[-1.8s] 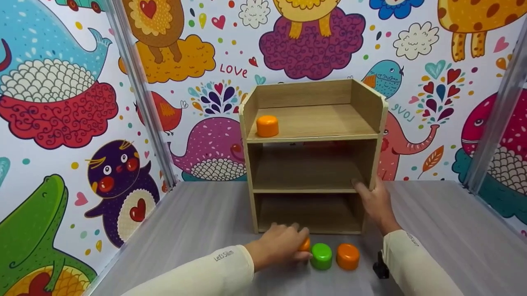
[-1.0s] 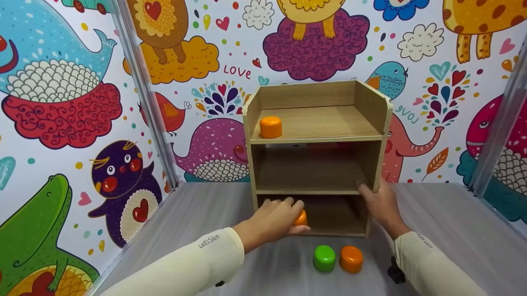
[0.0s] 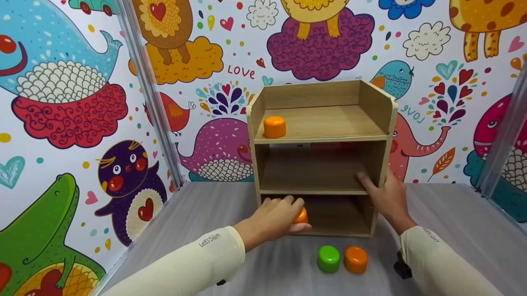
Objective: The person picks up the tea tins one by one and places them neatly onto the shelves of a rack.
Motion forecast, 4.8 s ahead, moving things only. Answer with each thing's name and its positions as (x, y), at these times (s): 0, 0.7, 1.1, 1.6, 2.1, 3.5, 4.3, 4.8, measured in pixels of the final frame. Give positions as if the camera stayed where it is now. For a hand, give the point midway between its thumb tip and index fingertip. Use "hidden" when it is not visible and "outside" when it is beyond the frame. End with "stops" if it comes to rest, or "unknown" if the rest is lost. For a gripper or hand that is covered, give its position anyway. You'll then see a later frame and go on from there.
orange tea tin: (297, 215) (295, 209) (297, 203) (300, 193) (302, 180) (304, 156) (304, 141) (303, 129)
left hand: (304, 223) (302, 214) (305, 209) (307, 199) (309, 187) (311, 165) (311, 149) (311, 136)

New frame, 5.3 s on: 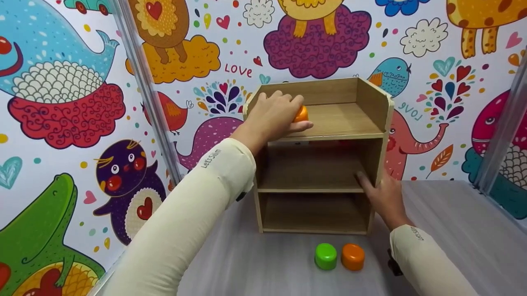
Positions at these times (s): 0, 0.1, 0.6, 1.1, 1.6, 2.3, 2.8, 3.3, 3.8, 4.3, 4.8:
left hand: (305, 121) (303, 120) (302, 120) (303, 123) (303, 125) (303, 127) (303, 125) (305, 122) (305, 133) (309, 147) (318, 177)

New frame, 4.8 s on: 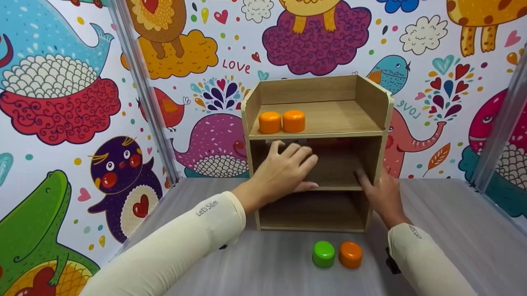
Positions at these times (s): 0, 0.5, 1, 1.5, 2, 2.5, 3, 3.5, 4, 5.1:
green tea tin: (324, 254) (324, 254) (324, 254) (324, 254) (324, 254) (324, 254) (324, 255) (323, 254) (323, 254) (328, 244)
left hand: (317, 175) (321, 202) (323, 222) (329, 238) (331, 251) (330, 262) (332, 265) (332, 264) (331, 264) (334, 250)

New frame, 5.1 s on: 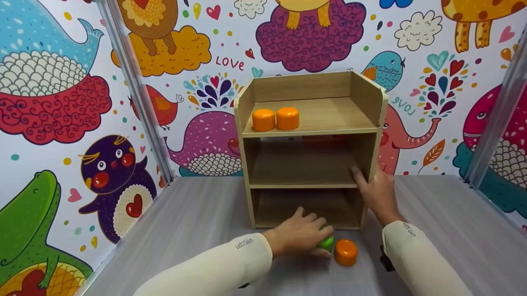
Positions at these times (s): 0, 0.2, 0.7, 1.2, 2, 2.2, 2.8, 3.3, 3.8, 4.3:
green tea tin: (323, 242) (324, 236) (325, 222) (326, 211) (325, 194) (324, 190) (322, 175) (321, 167) (319, 160) (318, 150)
left hand: (329, 248) (330, 244) (331, 231) (332, 219) (333, 200) (332, 195) (330, 181) (329, 172) (327, 165) (327, 154)

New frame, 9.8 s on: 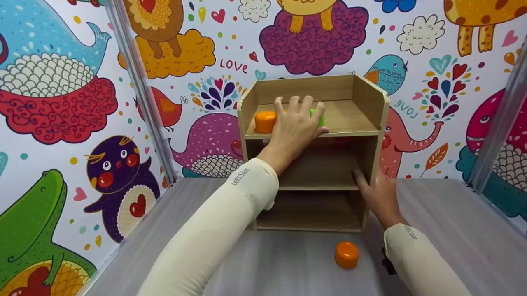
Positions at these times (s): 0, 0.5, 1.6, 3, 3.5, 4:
left hand: (324, 121) (325, 141) (344, 220) (355, 264) stops

